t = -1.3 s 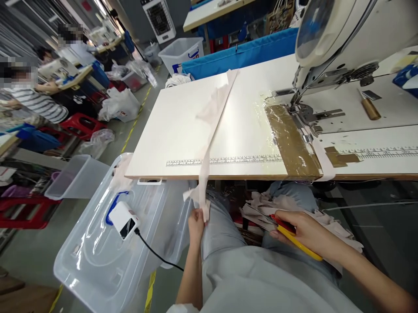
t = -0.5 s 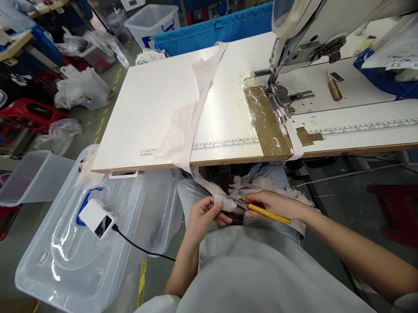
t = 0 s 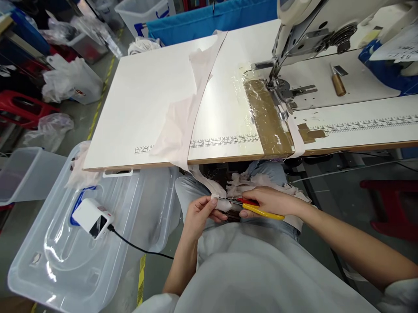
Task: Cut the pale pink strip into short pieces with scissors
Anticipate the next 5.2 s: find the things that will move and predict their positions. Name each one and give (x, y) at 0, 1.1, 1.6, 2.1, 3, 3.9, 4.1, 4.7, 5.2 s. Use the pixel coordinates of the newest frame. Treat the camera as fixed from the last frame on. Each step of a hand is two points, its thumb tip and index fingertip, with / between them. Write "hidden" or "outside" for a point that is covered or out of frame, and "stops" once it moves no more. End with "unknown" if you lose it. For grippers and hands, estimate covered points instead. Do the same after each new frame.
scissors with red and yellow handles: (248, 206) (257, 201) outside (357, 221) (239, 205) (240, 204) (249, 207) (269, 205) (257, 206)
pale pink fabric strip: (183, 129) (183, 122) (184, 150) (193, 137) (195, 134) (197, 122) (197, 123) (178, 133) (182, 129)
left hand: (218, 198)/(220, 206) (223, 166)/(220, 167) (188, 102)/(189, 105) (213, 198)/(213, 199) (210, 201)/(213, 205) (206, 196)/(203, 192) (203, 182)/(197, 174) (217, 204)/(220, 199) (224, 199)/(224, 204)
right hand: (237, 214)/(254, 205) (242, 202)/(250, 203) (382, 201)/(372, 211) (317, 215)/(326, 214) (231, 211)/(246, 199) (234, 208)/(249, 201) (238, 208)/(255, 203) (252, 206)/(267, 205) (244, 212)/(259, 207)

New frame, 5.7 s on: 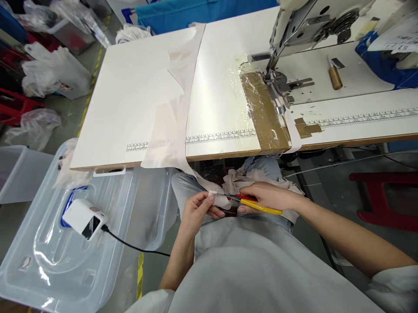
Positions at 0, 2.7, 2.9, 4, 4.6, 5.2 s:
scissors with red and yellow handles: (248, 203) (281, 211) (256, 205) (243, 201) (253, 207) (269, 201)
pale pink fabric strip: (175, 126) (199, 126) (200, 127) (201, 125) (202, 115) (174, 121)
left hand: (217, 194)/(217, 201) (216, 198)/(216, 198) (215, 200)/(215, 204) (213, 197)/(215, 202) (207, 179)/(202, 169) (195, 200)/(199, 196)
right hand: (235, 209)/(253, 201) (268, 210)/(280, 215) (240, 211)/(256, 204) (233, 206)/(248, 200) (242, 210)/(260, 205) (254, 203)/(270, 203)

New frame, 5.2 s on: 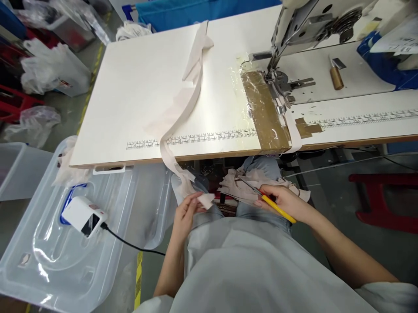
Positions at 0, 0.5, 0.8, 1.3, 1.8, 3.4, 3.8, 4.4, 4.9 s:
scissors with red and yellow handles: (269, 202) (258, 201) (254, 201) (250, 202) (248, 203) hidden (272, 204) (243, 199) (240, 199)
pale pink fabric strip: (175, 120) (175, 119) (175, 119) (175, 119) (175, 119) (201, 132) (191, 131) stops
left hand: (195, 199)/(199, 195) (219, 195)/(220, 201) (219, 194)/(220, 199) (221, 196)/(218, 203) (221, 197)/(219, 204) (197, 175)/(196, 179) (210, 195)/(211, 197) (207, 198)/(209, 201) (210, 195)/(210, 199)
right hand: (254, 203)/(270, 203) (244, 206)/(257, 202) (240, 207)/(256, 201) stops

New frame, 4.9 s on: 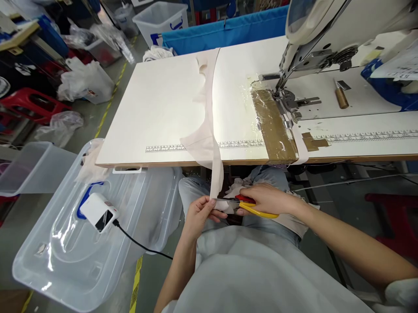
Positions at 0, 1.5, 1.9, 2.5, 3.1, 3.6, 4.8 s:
scissors with red and yellow handles: (247, 205) hidden (277, 204) (275, 205) (266, 204) (260, 205) (258, 206)
pale pink fabric strip: (206, 137) (201, 149) (246, 201) (237, 199) (233, 203) (234, 203) (236, 204)
left hand: (219, 198)/(218, 204) (201, 192)/(199, 197) (240, 203)/(238, 195) (238, 193)/(234, 201) (235, 194)/(233, 201) stops

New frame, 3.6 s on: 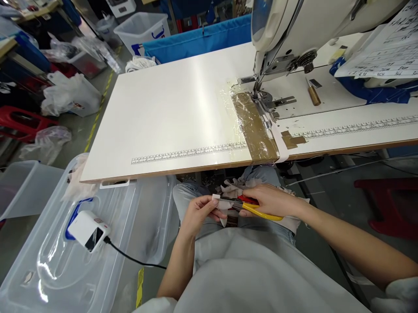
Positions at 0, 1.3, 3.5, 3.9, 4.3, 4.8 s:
scissors with red and yellow handles: (250, 206) (247, 207) hidden hidden (262, 202) (258, 204)
pale pink fabric strip: (222, 208) (225, 208) (239, 204) (233, 200) (217, 195) (221, 199)
left hand: (221, 199)/(221, 206) (222, 201)/(222, 208) (236, 208)/(235, 202) (237, 209)/(234, 211) (208, 194)/(210, 198) (220, 198)/(219, 202)

